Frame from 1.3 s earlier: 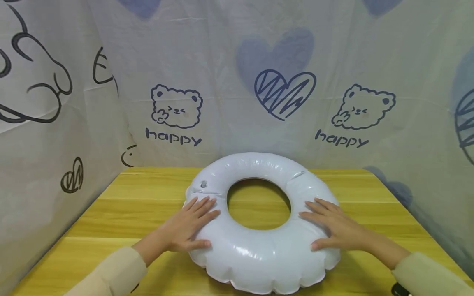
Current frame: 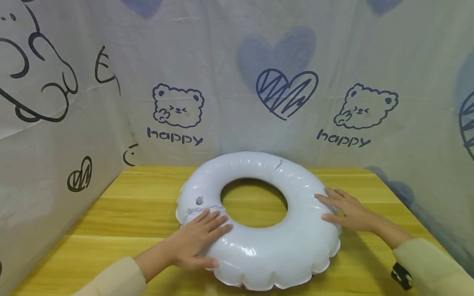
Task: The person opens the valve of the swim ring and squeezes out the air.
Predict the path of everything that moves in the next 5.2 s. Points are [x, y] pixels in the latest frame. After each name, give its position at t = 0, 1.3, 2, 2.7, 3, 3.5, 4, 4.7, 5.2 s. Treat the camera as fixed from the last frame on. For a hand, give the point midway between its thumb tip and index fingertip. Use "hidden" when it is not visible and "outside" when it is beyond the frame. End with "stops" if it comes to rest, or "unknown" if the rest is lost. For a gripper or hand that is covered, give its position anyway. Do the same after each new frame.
left hand: [225, 237] [210, 215] [200, 205] [200, 214] [205, 221] [213, 226] [223, 234] [231, 241] [235, 240]
right hand: [313, 204] [302, 196] [272, 232] [283, 233] [294, 228] [304, 217] [311, 209] [311, 199] [310, 196]

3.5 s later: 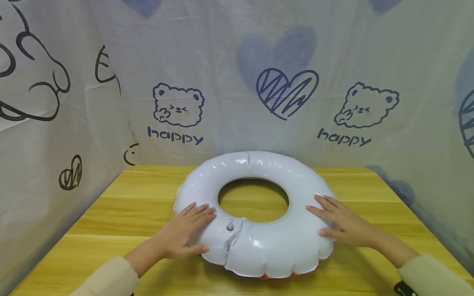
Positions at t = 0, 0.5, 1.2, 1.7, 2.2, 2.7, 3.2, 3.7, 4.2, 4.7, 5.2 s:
left hand: [213, 226] [223, 233] [231, 240] [235, 239] [234, 230] stops
right hand: [305, 217] [311, 208] [312, 199] [310, 195] [283, 207] [261, 226] [256, 227] [256, 224] [256, 223] [257, 218] [270, 205]

